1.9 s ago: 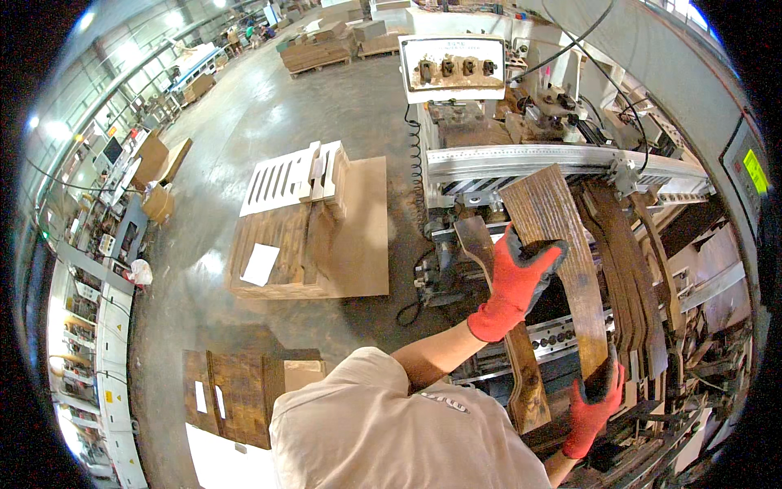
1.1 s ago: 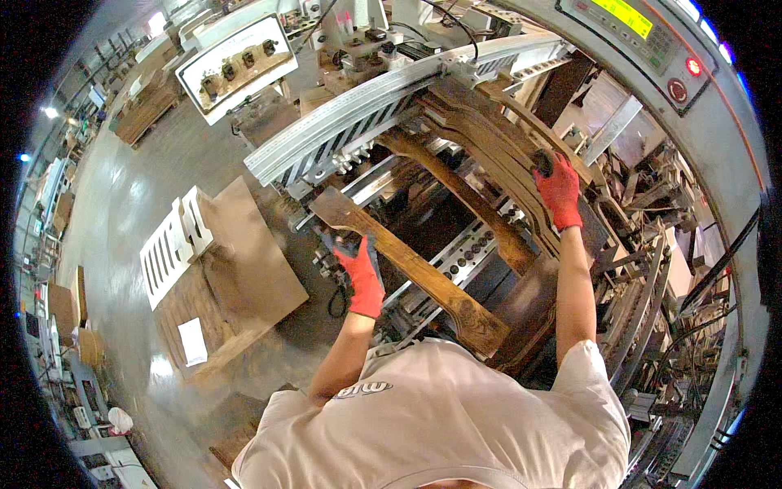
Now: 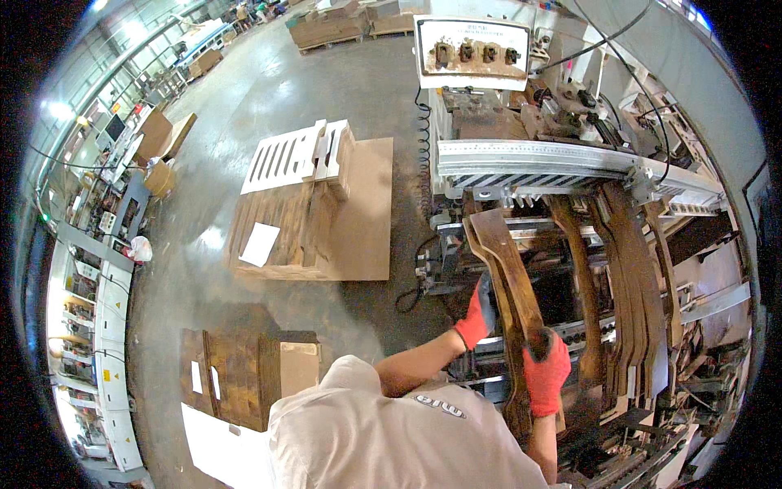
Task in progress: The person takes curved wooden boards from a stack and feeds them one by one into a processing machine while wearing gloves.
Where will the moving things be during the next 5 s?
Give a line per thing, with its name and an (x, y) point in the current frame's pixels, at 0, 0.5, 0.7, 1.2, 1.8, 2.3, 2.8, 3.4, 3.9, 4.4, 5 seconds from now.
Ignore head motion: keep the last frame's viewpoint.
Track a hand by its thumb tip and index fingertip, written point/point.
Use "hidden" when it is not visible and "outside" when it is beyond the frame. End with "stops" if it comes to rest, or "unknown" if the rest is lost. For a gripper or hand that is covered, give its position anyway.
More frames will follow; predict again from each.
curved dark wooden board: (520, 300) (543, 298) (543, 300) (557, 299) (556, 296) (554, 298) (572, 307) (584, 310) (586, 310) (679, 333) hidden
left hand: (485, 275)/(499, 273) (485, 246)/(476, 221) (483, 242)/(477, 222) (491, 258)/(483, 228) (504, 282)/(494, 246) (514, 262)/(506, 243) (520, 266)/(509, 238) (540, 290)/(533, 257) (550, 302)/(545, 265) (672, 295)/(657, 218) (743, 353)/(752, 309)
right hand: (526, 352)/(549, 332) (562, 379)/(587, 355) (565, 380)/(590, 360) (572, 381)/(597, 359) (573, 382)/(596, 359) (568, 382)/(592, 362) (571, 388)/(595, 371) (576, 390)/(600, 369) (578, 398)/(603, 376) (607, 430)/(633, 422) outside

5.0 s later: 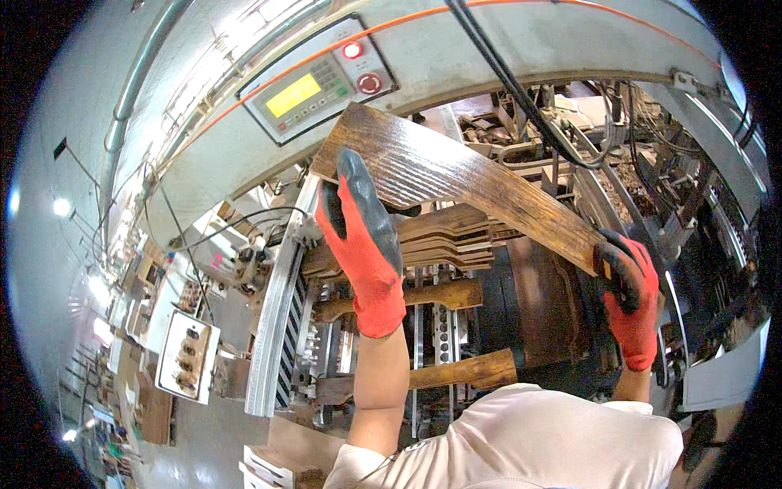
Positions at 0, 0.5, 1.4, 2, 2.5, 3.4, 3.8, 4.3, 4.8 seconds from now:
curved dark wooden board: (483, 183) (493, 193) (480, 198) (425, 293) (405, 288) (413, 285) (414, 286) (410, 292) (408, 289)
left hand: (353, 184)/(328, 169) (371, 209)/(343, 179) (362, 217)/(335, 202) (370, 299)/(373, 307) (396, 309)/(384, 295) (381, 287)/(365, 294) (378, 282)/(369, 298) (365, 292)/(366, 297) (366, 291)/(366, 297)
right hand: (607, 289)/(609, 246) (606, 283)/(605, 243) (597, 274)/(590, 238) (473, 296)/(459, 278) (425, 296)/(415, 280) (493, 280)/(489, 280) (489, 280)/(486, 282) (491, 283)/(490, 281) (493, 283)/(492, 280)

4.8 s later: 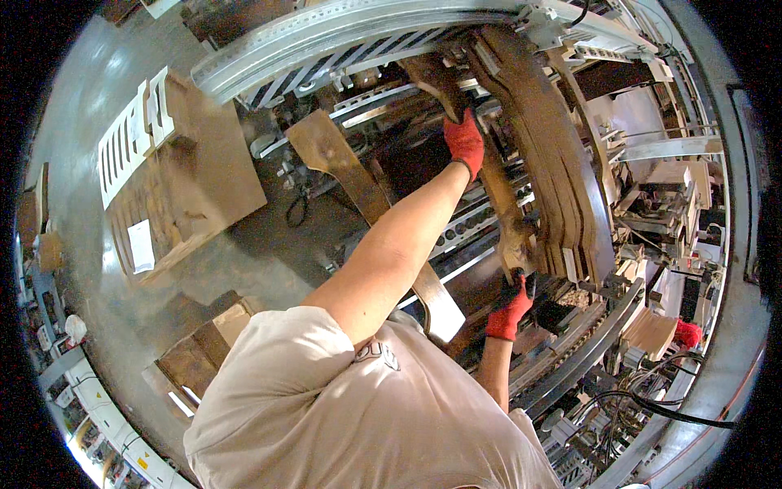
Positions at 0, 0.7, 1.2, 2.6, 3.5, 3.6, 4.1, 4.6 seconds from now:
right hand: (521, 274)/(522, 269) (515, 271)/(526, 267) (517, 268)/(525, 263) (514, 272)/(528, 268) (512, 266)/(527, 262) (513, 271)/(528, 268) (495, 228)/(524, 215) (484, 189)/(505, 172)

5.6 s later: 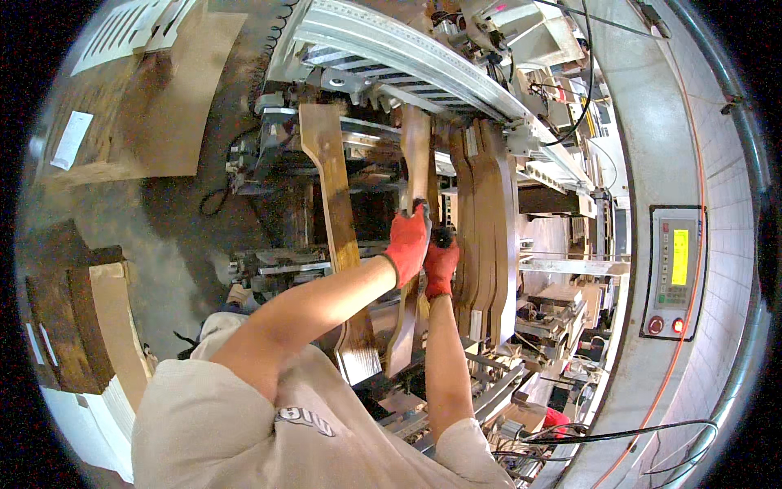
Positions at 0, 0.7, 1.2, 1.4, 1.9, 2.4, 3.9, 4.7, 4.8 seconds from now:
curved dark wooden board: (414, 238) (403, 231) (440, 271) (453, 284) (474, 312) (484, 334) (534, 238) (512, 223) (512, 223)
left hand: (421, 208)/(422, 215) (397, 224)/(419, 230) (392, 208)/(395, 184) (381, 215)/(381, 188) (398, 248)/(407, 242) (414, 288)/(407, 289) (323, 194)/(303, 174) (337, 197)/(346, 205) (342, 195)/(350, 203)
right hand: (429, 239)/(436, 232) (398, 314)/(431, 279) (421, 359)/(461, 336) (439, 365)/(471, 343) (454, 378)/(488, 364) (452, 382)/(488, 371) (519, 251)/(533, 250) (337, 293)/(372, 270) (340, 294)/(371, 270)

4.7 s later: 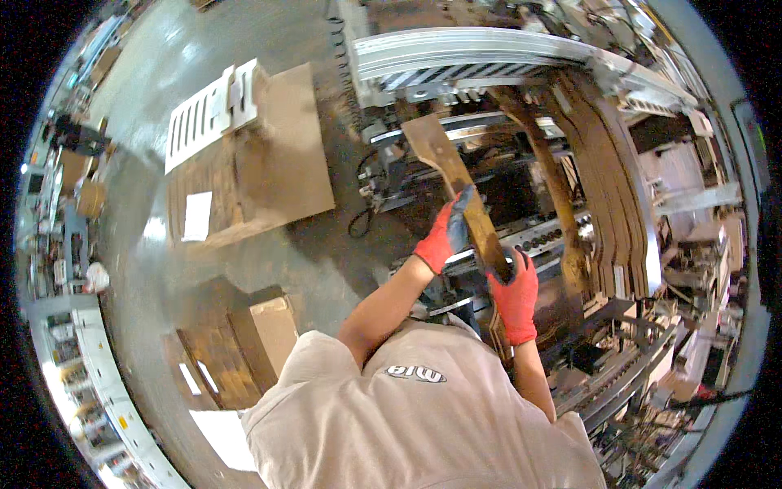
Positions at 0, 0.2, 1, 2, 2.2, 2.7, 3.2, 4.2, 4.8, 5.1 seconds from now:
curved dark wooden board: (474, 218) (478, 221) (564, 199) (574, 208) (567, 194) (567, 201) (561, 206) (571, 205) stops
left hand: (464, 192)/(475, 196) (468, 189)/(478, 194) (552, 171)/(545, 147) (556, 146)/(538, 146) (549, 136)/(528, 131) (553, 137)/(530, 140) (543, 134)/(529, 132) (553, 137)/(532, 140) (551, 135)/(538, 136) (552, 133)/(536, 134)
right hand: (485, 275)/(513, 248) (489, 277)/(512, 248) (568, 229)/(583, 217) (581, 305)/(582, 299) (593, 288)/(586, 281) (577, 297)/(570, 293) (577, 297)/(573, 293) (570, 306)/(587, 305) stops

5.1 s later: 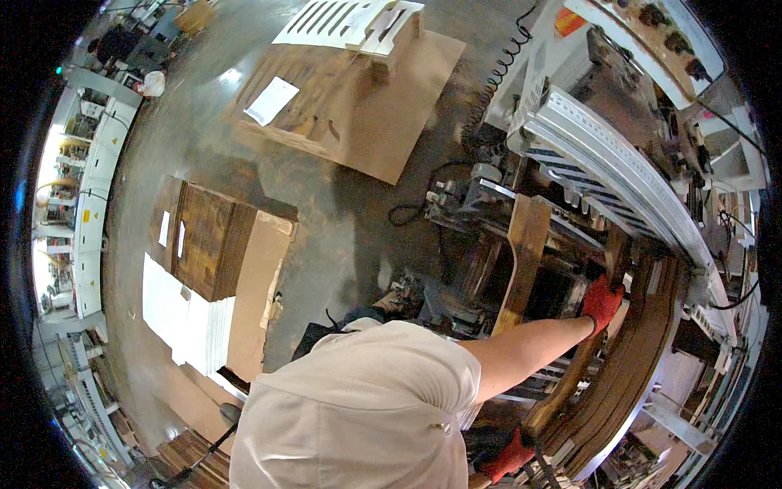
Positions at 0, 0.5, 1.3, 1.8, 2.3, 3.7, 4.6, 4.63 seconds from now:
curved dark wooden board: (584, 352) (580, 352) (584, 347) (578, 330) (579, 340) (584, 338) (572, 363) (568, 366)
left hand: (621, 286)/(608, 273) (616, 285)/(612, 280) (613, 282)/(603, 273) (611, 275)/(595, 265) (614, 265)/(602, 265) (565, 347)/(585, 338) (575, 354)/(576, 346) (572, 358)/(574, 351)
right hand: (516, 429)/(529, 437) (513, 426)/(526, 432) (532, 380)/(539, 386) (518, 397)/(517, 407) (511, 408)/(516, 414) (523, 423)/(538, 433) (547, 384)/(573, 385) (547, 384)/(574, 385)

